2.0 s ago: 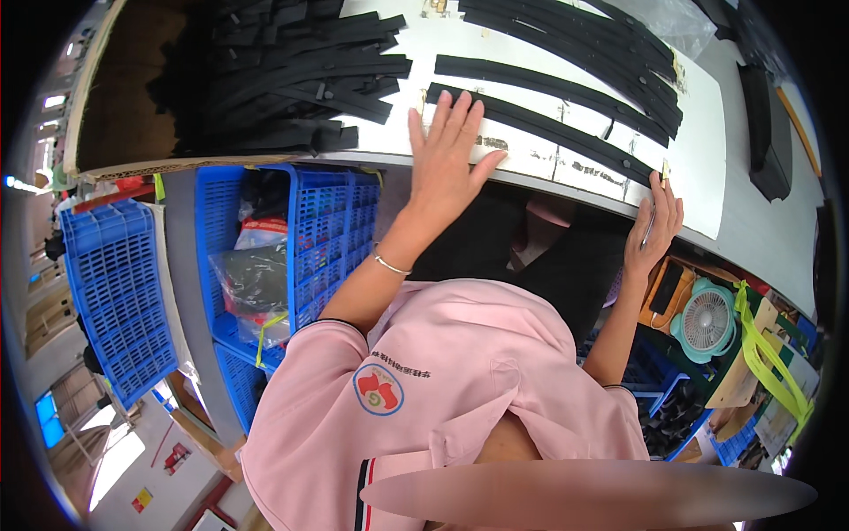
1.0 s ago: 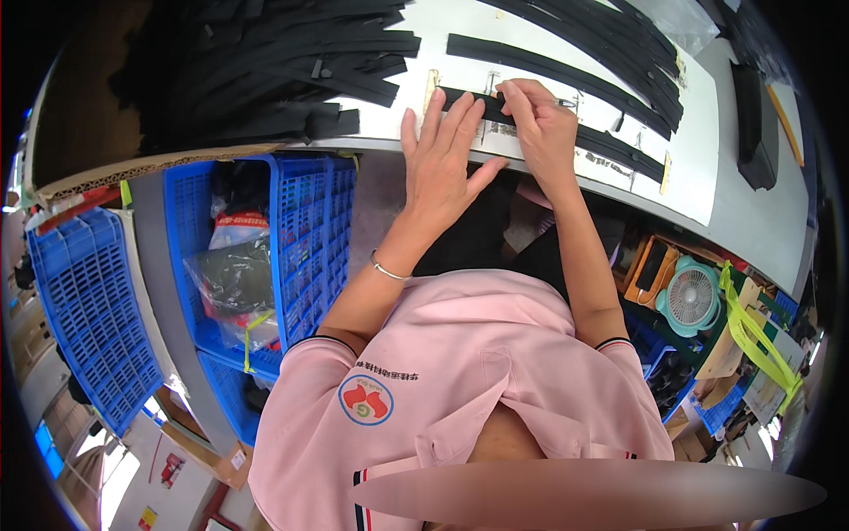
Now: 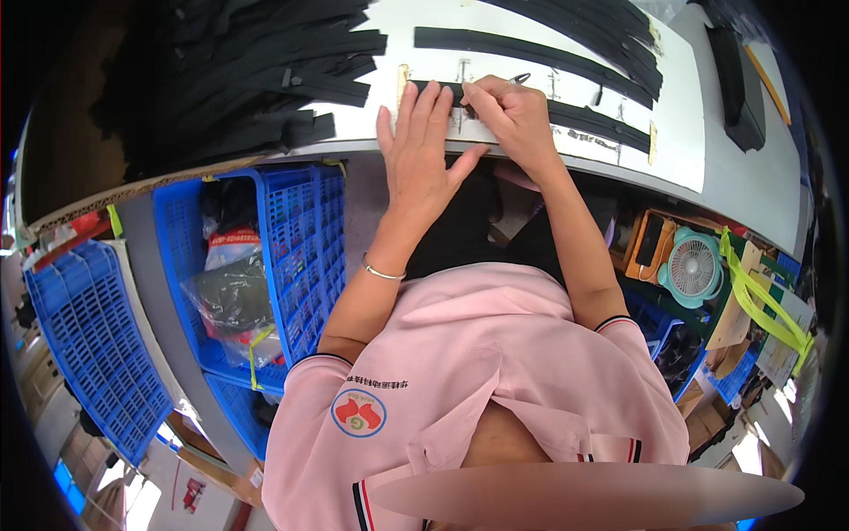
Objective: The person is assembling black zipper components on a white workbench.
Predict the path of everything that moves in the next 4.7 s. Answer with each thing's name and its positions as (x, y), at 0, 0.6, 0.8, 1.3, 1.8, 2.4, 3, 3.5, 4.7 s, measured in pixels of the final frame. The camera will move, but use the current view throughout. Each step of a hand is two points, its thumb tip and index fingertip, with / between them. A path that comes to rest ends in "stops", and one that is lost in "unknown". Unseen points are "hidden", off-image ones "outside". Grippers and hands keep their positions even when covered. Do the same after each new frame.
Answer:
silver marking pen: (501, 86) (589, 102) (587, 101) (582, 106) (660, 135) (642, 126) (645, 133) (637, 128) (658, 139)
black zipper strip: (536, 109) (536, 109) (536, 109) (536, 109) (536, 109) (536, 109) (536, 109) (531, 110) (538, 61)
left hand: (480, 149)/(449, 94) (505, 152)/(479, 91) (543, 165)/(533, 108) (533, 159)/(532, 115) (524, 158)/(525, 115) (603, 137)/(604, 123) (600, 134)/(601, 122) (600, 139)/(605, 117) (374, 53)/(369, 48)
right hand: (473, 91)/(469, 97) (565, 89)/(556, 94) (562, 87)/(556, 93) (557, 100)/(551, 108) (637, 113)/(622, 118) (628, 110)/(615, 113) (631, 118)/(617, 123) (621, 121)/(612, 128) (641, 119)/(631, 116)

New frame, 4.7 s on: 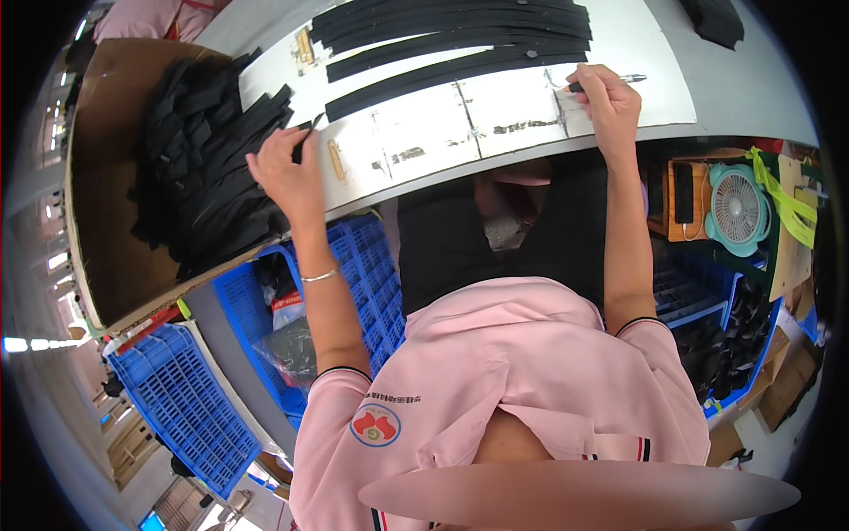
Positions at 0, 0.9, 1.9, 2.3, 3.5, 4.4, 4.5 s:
silver marking pen: (608, 82) (606, 148) (420, 107) (419, 109) (509, 88) (504, 95) (503, 95)
black zipper strip: (295, 143) (464, 114) stops
left hand: (310, 136)/(306, 133) (457, 167)/(416, 122) (433, 181)/(373, 144) (435, 182)/(373, 145) (432, 184)/(370, 147) (485, 163)/(456, 122) (485, 164)/(457, 123)
right hand: (577, 69)/(567, 72) (590, 121)/(589, 96) (392, 118)/(393, 118) (389, 122)/(395, 121) (478, 89)/(478, 94) (476, 105)/(479, 110) (476, 105)/(479, 110)

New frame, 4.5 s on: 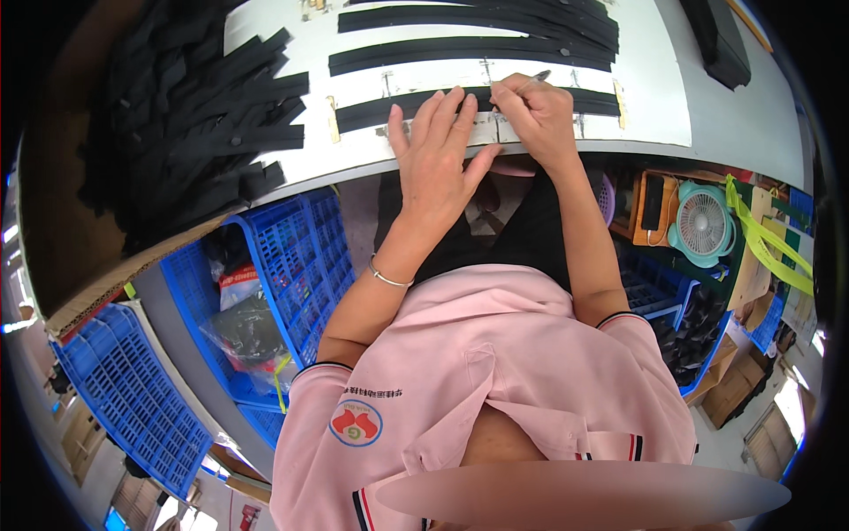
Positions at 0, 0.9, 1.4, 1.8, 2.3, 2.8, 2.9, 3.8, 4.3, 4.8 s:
silver marking pen: (525, 85) (610, 90) (600, 91) (600, 97) (633, 114) (630, 106) (629, 106) (545, 149) (614, 141) (618, 140)
black zipper strip: (480, 100) (480, 100) (480, 100) (480, 100) (476, 88) (469, 21) stops
black zipper strip: hidden hidden hidden hidden hidden hidden hidden (398, 99) (477, 90) (482, 89)
left hand: (492, 149)/(473, 102) (545, 114)/(549, 97) (556, 109)/(559, 98) (557, 109)/(558, 99) (548, 110)/(548, 80) (447, 88)/(467, 51) (336, 144)/(359, 96) (526, 122)/(516, 80) (443, 143)/(400, 100) (418, 144)/(383, 100)
right hand: (497, 88)/(496, 94) (589, 79)/(576, 80) (579, 81)/(571, 84) (578, 90)/(573, 96) (608, 96)/(596, 95) (613, 93)/(602, 88) (608, 90)/(597, 86) (541, 123)/(545, 93) (602, 124)/(613, 103) (608, 122)/(615, 103)

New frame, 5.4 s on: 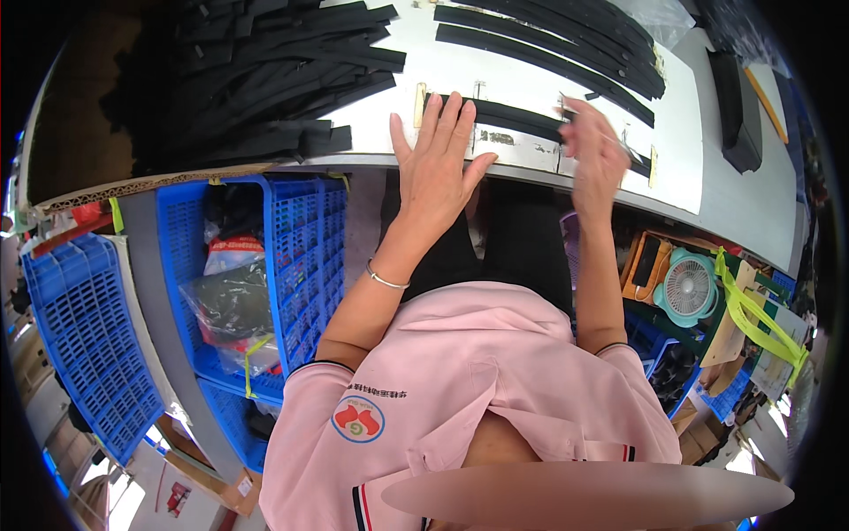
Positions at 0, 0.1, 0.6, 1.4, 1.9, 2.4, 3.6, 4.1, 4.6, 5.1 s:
silver marking pen: (594, 133) (557, 107) (520, 96) (510, 102) (598, 120) (588, 123) (649, 157) (643, 156) (641, 163) (661, 178)
left hand: (491, 158)/(471, 108) (492, 158)/(471, 108) (493, 158)/(472, 106) (490, 154)/(466, 106) (484, 152)/(461, 105) (550, 159)/(549, 128) (572, 155)/(575, 140) (604, 163)/(609, 152) (605, 162)/(609, 151) (590, 175)/(598, 141)
right hand: (583, 117)/(574, 102) (538, 95)/(525, 89) (489, 91)/(485, 90) (486, 102)/(483, 114) (576, 107)/(564, 110) (567, 110)/(561, 115) (637, 140)/(623, 141) (626, 140)/(618, 143) (627, 149)/(619, 154) (650, 158)/(634, 159)

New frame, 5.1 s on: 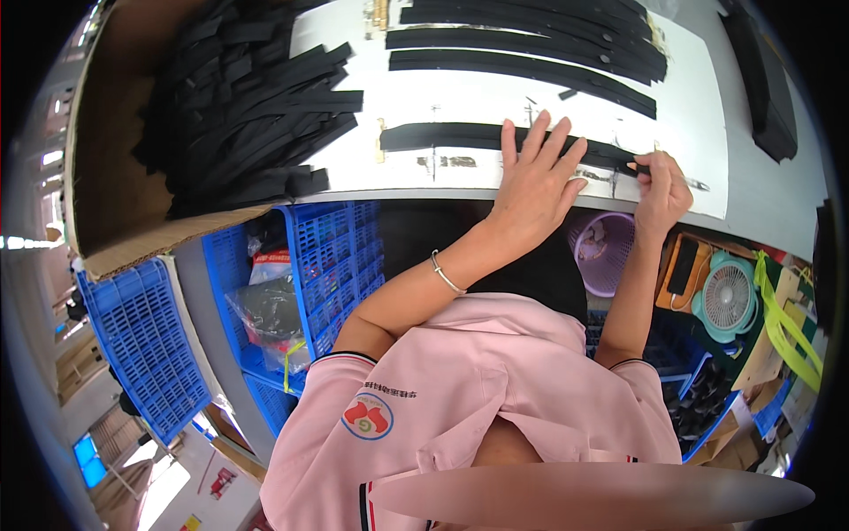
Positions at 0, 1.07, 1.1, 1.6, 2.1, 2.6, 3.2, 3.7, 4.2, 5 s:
silver marking pen: (669, 175) (621, 136) (621, 137) (623, 138) (570, 180) (647, 197) (492, 128) (482, 121) (477, 129) (579, 132)
black zipper strip: (520, 138) (528, 71) stops
black zipper strip: hidden (274, 123) (274, 124) (334, 132) (432, 136) (514, 136) stops
left hand: (579, 182)/(583, 143) (342, 113)/(316, 97) (341, 116)/(316, 99) (430, 127)/(425, 113) (513, 167)/(511, 126) (456, 182)/(425, 136) unknown
right hand: (653, 153)/(636, 156) (603, 127)/(607, 97) (603, 126)/(607, 96) (607, 127)/(613, 100) (554, 181)/(557, 149) (631, 184)/(639, 159) (469, 122)/(464, 117) (449, 121)/(452, 116) (447, 133)/(449, 137) (550, 120)/(546, 126)

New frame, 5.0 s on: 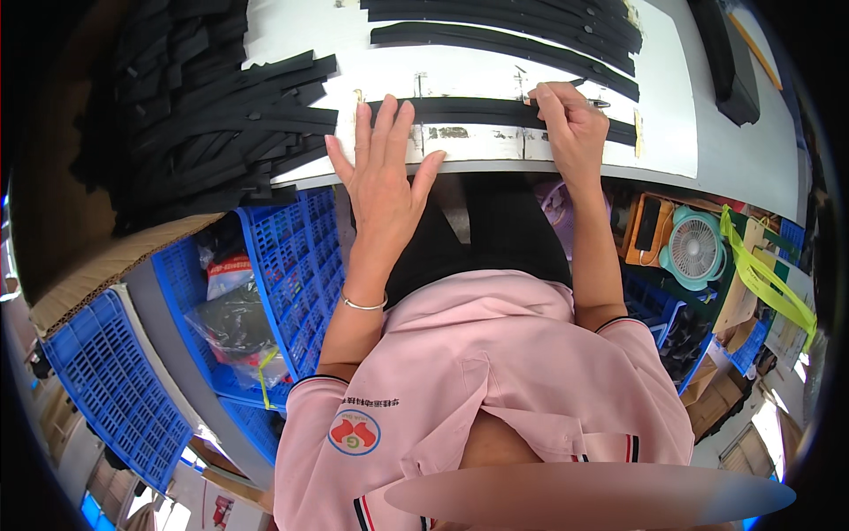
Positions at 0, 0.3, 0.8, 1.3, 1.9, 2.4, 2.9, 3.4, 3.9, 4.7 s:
silver marking pen: (568, 102) (560, 100) (567, 109) (546, 110) (633, 121) (623, 119) (618, 125) (651, 141) (647, 134) (568, 155)
black zipper strip: (501, 112) (501, 112) (501, 112) (501, 112) (501, 112) (501, 112) (501, 112) (502, 92) (512, 60) (512, 60)
left hand: (436, 156)/(409, 108) (450, 158)/(420, 109) (505, 122)/(502, 117) (502, 121)/(500, 115) (550, 125)/(549, 116) (583, 128)/(583, 119) (580, 126)/(582, 117) (558, 129)/(557, 93) (359, 138)/(383, 98) (490, 116)/(499, 97)
right hand: (539, 90)/(532, 96) (532, 92)/(530, 96) (534, 96)/(530, 103) (526, 109)/(522, 115) (613, 106)/(602, 105) (603, 104)/(596, 104) (600, 113)/(593, 118) (630, 121)/(616, 121) (629, 115)/(618, 113) (552, 135)/(561, 113)

